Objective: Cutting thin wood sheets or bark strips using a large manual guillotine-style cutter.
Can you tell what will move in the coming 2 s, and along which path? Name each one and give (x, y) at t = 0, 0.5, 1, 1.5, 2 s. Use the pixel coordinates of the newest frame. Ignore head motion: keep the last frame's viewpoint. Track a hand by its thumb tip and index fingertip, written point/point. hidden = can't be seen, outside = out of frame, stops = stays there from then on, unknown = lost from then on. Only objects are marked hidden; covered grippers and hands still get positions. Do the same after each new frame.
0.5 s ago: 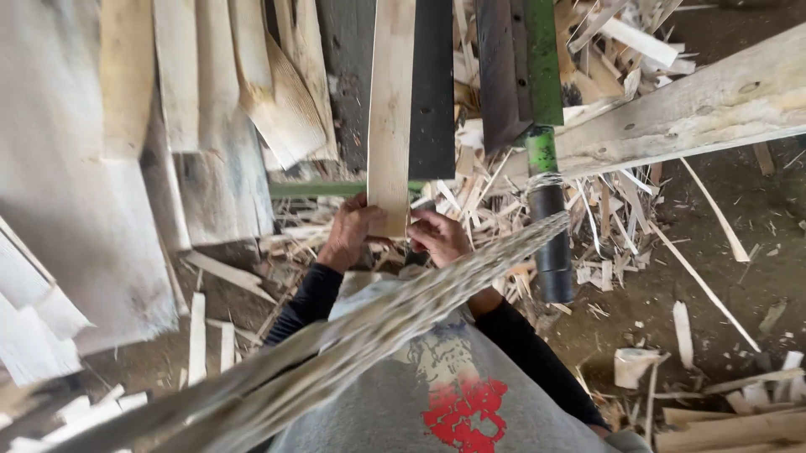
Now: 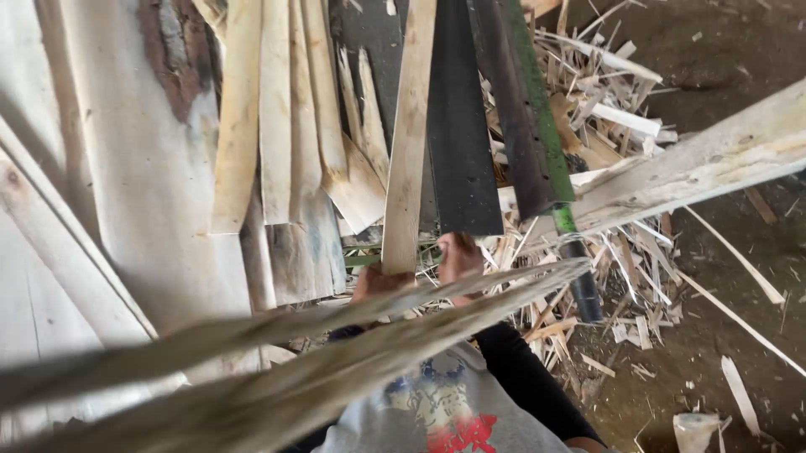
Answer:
long pale wood veneer strip: (409, 132) (388, 153) (386, 179) (351, 159) (130, 245)
left hand: (397, 295)/(400, 281) (371, 294)/(374, 291) (377, 271)/(376, 269) (354, 303)/(348, 306) (231, 361)/(228, 351)
right hand: (442, 238)/(443, 237) (408, 245)/(401, 241) (392, 283)/(389, 280) (381, 302)/(387, 304) (332, 247)/(332, 235)

